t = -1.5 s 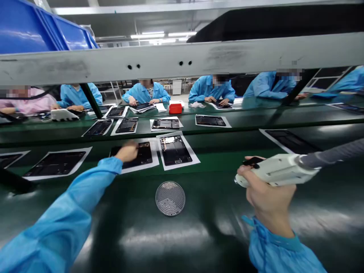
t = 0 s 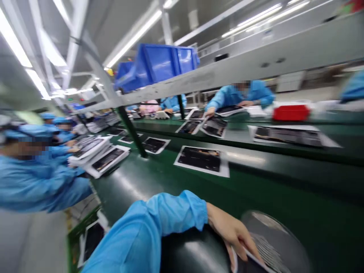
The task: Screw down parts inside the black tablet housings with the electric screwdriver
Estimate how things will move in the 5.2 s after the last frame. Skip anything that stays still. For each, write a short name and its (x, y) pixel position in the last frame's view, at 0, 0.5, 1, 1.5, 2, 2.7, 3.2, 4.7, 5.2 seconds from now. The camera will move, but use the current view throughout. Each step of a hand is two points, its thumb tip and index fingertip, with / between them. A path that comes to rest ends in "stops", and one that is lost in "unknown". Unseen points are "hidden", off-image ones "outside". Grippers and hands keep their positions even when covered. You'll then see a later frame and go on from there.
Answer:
white electric screwdriver: hidden hidden hidden (305, 217) (283, 210) (281, 210) outside outside outside
black tablet housing on white sheet: (250, 265) outside outside outside outside outside outside outside outside
left hand: (249, 262)/(262, 271) (226, 240)/(228, 240) (221, 238)/(230, 248) (235, 267)/outside (230, 261)/(241, 272) (231, 258)/(240, 269) (255, 270)/outside outside outside

